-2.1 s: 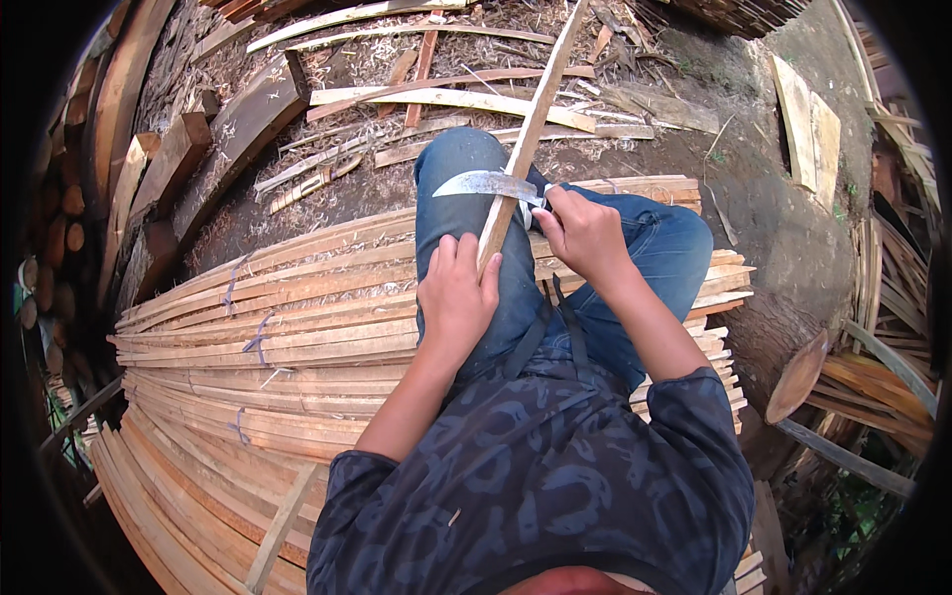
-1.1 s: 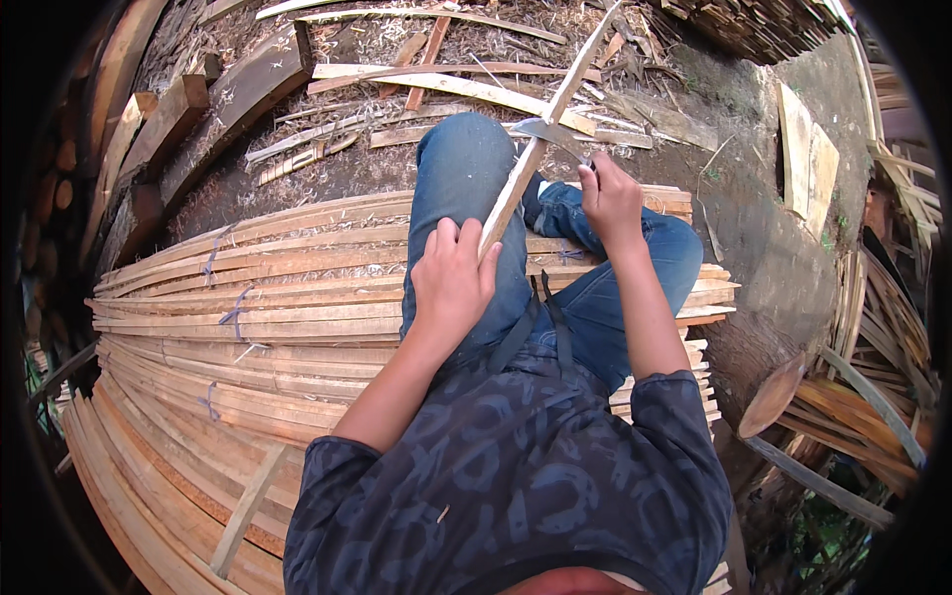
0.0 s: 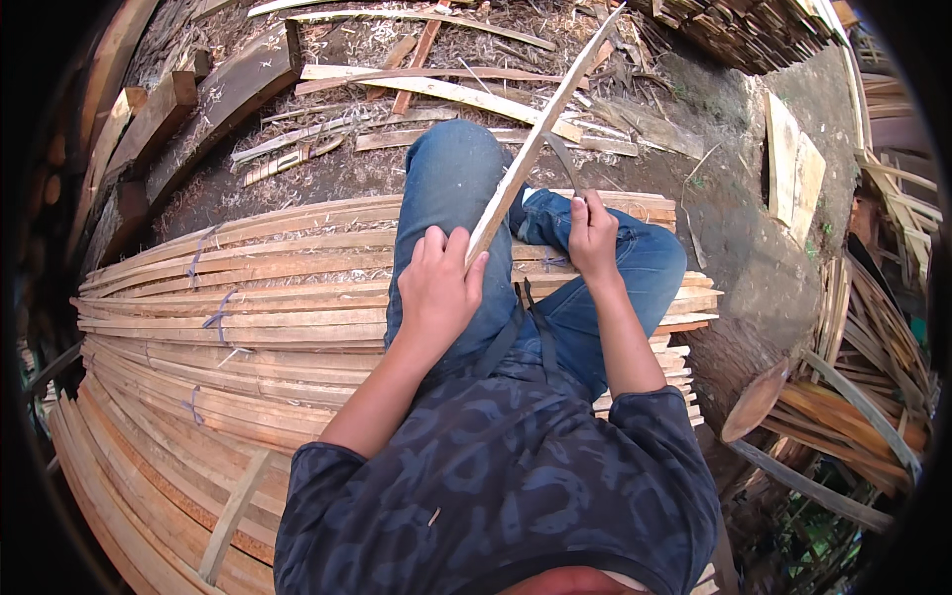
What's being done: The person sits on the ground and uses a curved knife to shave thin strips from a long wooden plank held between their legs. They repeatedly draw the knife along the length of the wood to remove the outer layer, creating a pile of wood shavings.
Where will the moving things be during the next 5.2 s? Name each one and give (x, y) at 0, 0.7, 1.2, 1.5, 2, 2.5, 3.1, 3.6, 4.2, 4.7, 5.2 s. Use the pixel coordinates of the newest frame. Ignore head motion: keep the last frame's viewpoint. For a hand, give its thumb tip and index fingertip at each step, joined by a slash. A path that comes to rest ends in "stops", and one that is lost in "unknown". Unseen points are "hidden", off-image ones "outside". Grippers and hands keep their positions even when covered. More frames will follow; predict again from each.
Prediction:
long pale wooden plank: (525, 159) (522, 162) (519, 160) (522, 163) (521, 162) (520, 162) (514, 166) (496, 167) (503, 169) (511, 172) (504, 167)
curved knife with dark handle: (568, 164) (622, 121) (552, 136) (559, 134) (539, 139) (587, 114) (561, 201) (549, 183) (551, 180) (697, 80) (655, 91)
right hand: (575, 195)/(576, 203) (607, 143)/(609, 155) (560, 164)/(571, 170) (563, 156)/(575, 160) (541, 169)/(554, 170) (583, 150)/(586, 155) (564, 223)/(552, 237) (566, 214)/(576, 215) (574, 203)/(603, 199) (688, 118)/(705, 138) (656, 130)/(675, 142)

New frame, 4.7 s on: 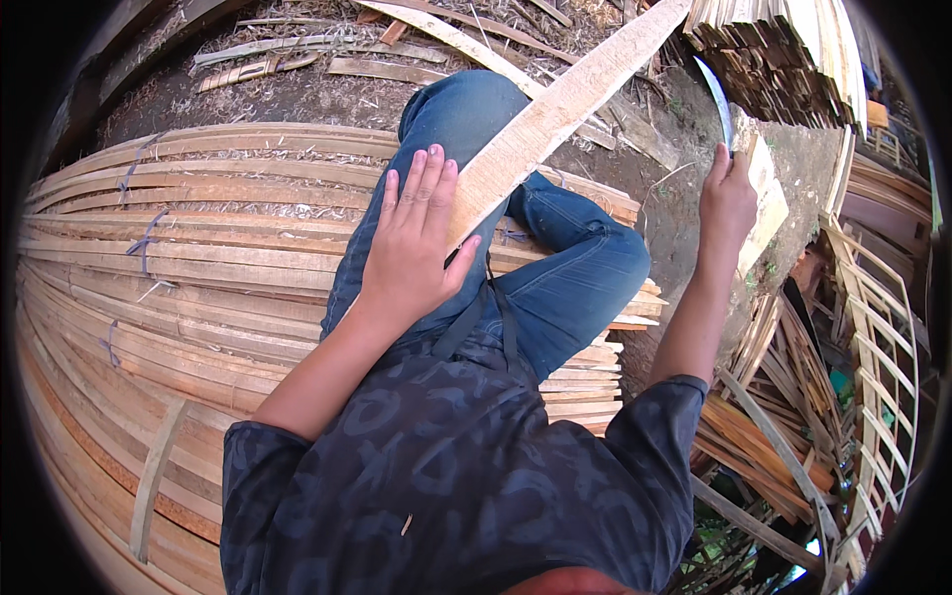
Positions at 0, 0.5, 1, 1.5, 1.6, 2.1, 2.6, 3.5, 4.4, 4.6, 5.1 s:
long pale wooden plank: (521, 144) (515, 137) (509, 132) (499, 139) (497, 139) (490, 140) (493, 140) (493, 139) (473, 126) (463, 146) (480, 145)
curved knife with dark handle: (724, 116) (680, 109) (646, 142) (573, 136) (567, 135) (565, 132) (641, 83) (582, 109) (578, 184) (583, 180) (568, 169)
right hand: (704, 146)/(710, 168) (668, 145)/(681, 162) (636, 183)/(641, 185) (589, 175)/(603, 164) (587, 174)/(603, 164) (582, 167)/(600, 159) (643, 126)/(662, 129) (592, 148)/(613, 142) (571, 190)/(559, 207) (571, 189)/(560, 206) (557, 189)/(552, 202)

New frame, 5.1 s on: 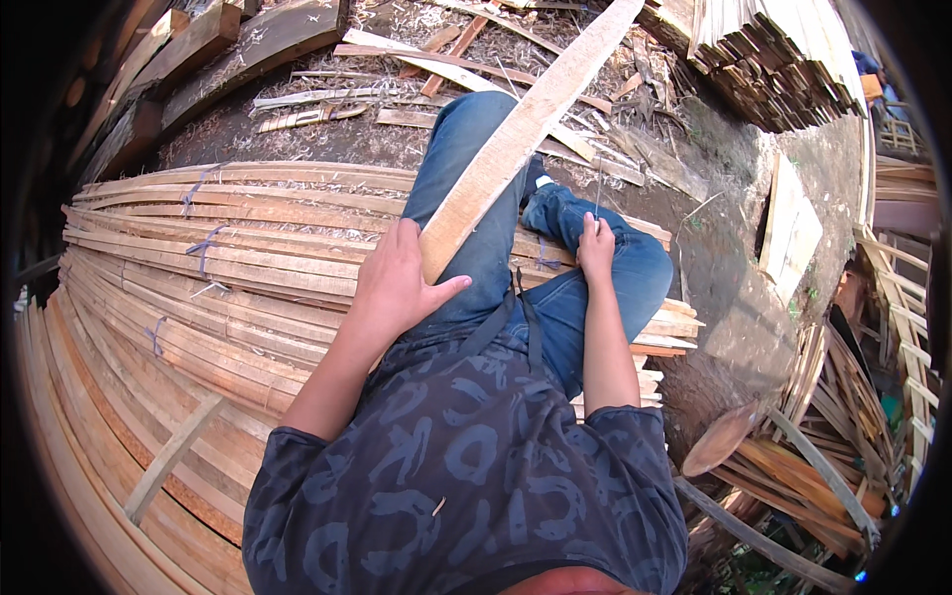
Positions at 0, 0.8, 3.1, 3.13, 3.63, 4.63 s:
long pale wooden plank: (503, 155) (529, 166) (514, 185) (513, 184) (519, 185) (525, 172)
curved knife with dark handle: (598, 196) (660, 191) (577, 159) (569, 156) (617, 141) (742, 98)
left hand: (453, 272)/(418, 238) (445, 270)/(420, 278) (434, 278)/(417, 280) stops
right hand: (588, 215)/(585, 230) (638, 219)/(627, 228) (599, 197)/(613, 193) (593, 195)/(609, 190) (647, 154)/(665, 159) (738, 131)/(742, 140)

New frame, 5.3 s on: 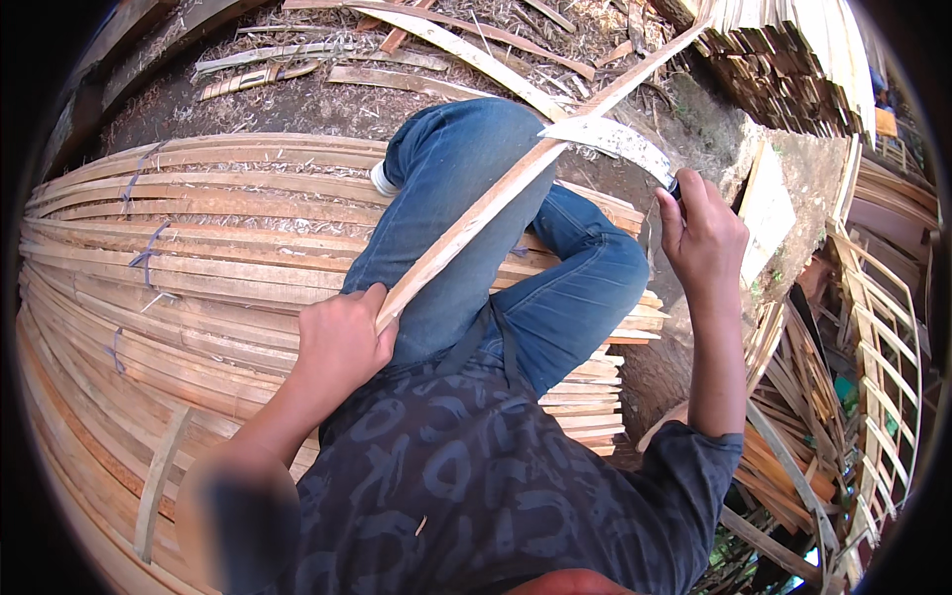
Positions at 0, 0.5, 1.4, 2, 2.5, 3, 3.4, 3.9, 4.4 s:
long pale wooden plank: (498, 195) (501, 188) (501, 181) (518, 172) (497, 174) (509, 170) (511, 165) (522, 164) (523, 155)
curved knife with dark handle: (641, 152) (718, 168) (593, 149) (839, 196) (625, 112) (769, 128) (662, 88) (824, 133) (734, 47)
left hand: (394, 308)/(374, 312) (390, 320)/(371, 314) (382, 325)/(364, 317) (382, 327)/(363, 315) (384, 310)/(366, 314) (381, 315)/(364, 316) (379, 314)/(362, 317) (381, 324)/(364, 315) (381, 316)/(364, 317)
right hand: (656, 188)/(676, 182) (720, 218)/(726, 216) (631, 192)/(647, 190) (819, 209)/(811, 212) (640, 147)/(661, 143) (768, 163)/(762, 174) (674, 132)/(696, 137) (817, 161)/(813, 173) (748, 90)/(756, 108)

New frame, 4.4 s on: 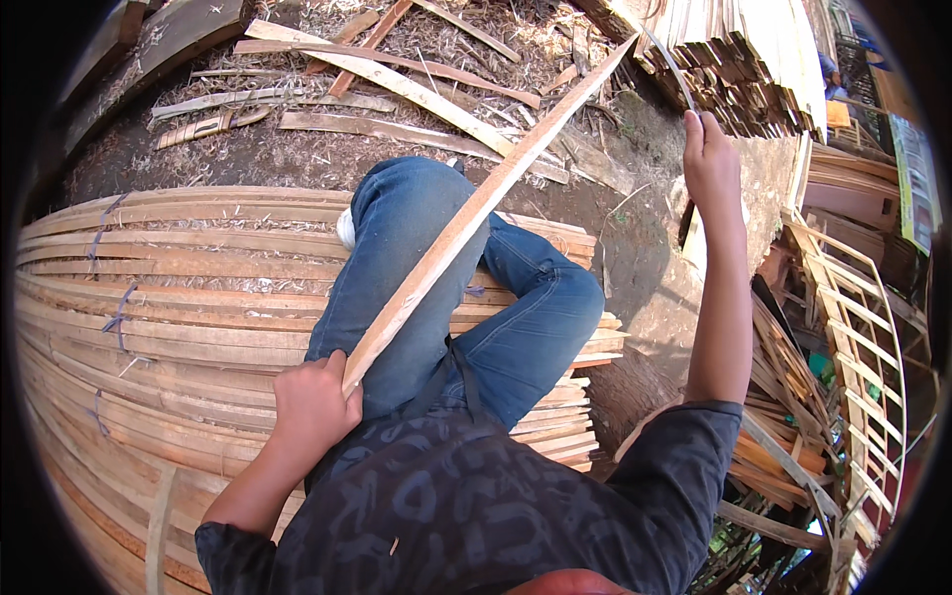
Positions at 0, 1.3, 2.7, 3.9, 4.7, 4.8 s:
long pale wooden plank: (474, 211) (456, 219) (438, 214) (450, 218) (458, 246) (463, 245)
curved knife with dark handle: (681, 82) (625, 109) (534, 133) (543, 222) (603, 172) (591, 188)
left hand: (353, 376)/(337, 379) (351, 378)/(338, 376) (352, 375)/(335, 373) (371, 376)/(349, 364) (377, 393)/(357, 380) (381, 390)/(361, 377)
right hand: (695, 125)/(703, 139) (641, 153)/(654, 166) (576, 142)/(612, 152) (518, 248)/(517, 259) (626, 199)/(633, 201) (611, 218)/(619, 225)

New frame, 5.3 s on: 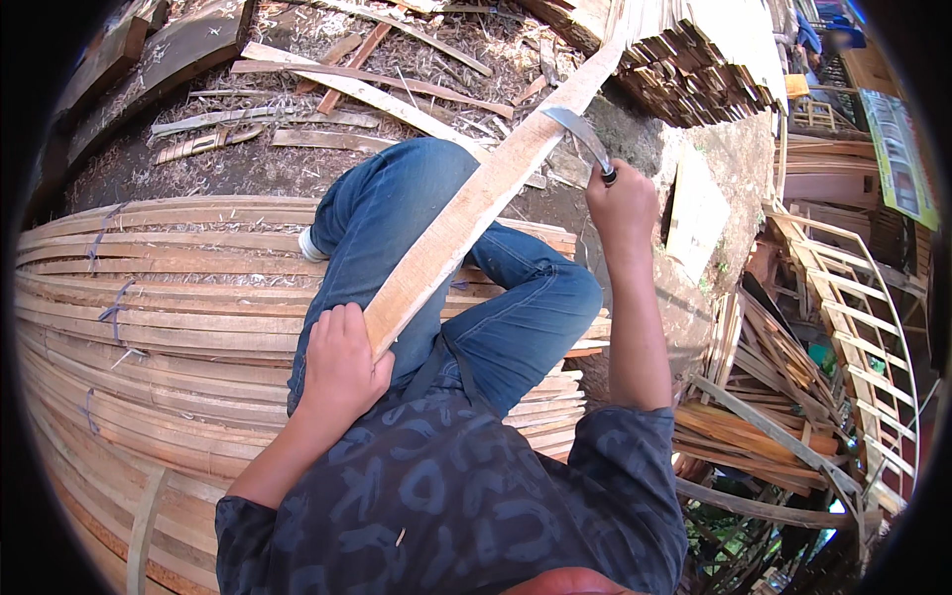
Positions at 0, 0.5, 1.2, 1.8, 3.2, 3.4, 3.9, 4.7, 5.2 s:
long pale wooden plank: (470, 213) (499, 206) (488, 183) (468, 179) (456, 162) (449, 175) (471, 165) (480, 171) (486, 161)
curved knife with dark handle: (591, 141) (680, 118) (600, 112) (600, 104) (661, 87) (605, 68) (646, 88) (606, 62) (650, 35)
left hand: (381, 352)/(361, 331) (391, 341)/(374, 319) (372, 343)/(357, 322) (350, 342)/(339, 321) (343, 343)/(334, 324) (343, 350)/(333, 329) (350, 349)/(337, 328) (350, 354)/(339, 332) (362, 348)/(345, 328)
right hand: (598, 161)/(605, 177) (675, 157)/(677, 165) (602, 131)/(615, 144) (613, 118)/(620, 136) (659, 113)/(661, 125) (619, 93)/(628, 106) (646, 118)/(650, 127) (637, 87)/(647, 96) (679, 71)/(687, 78)

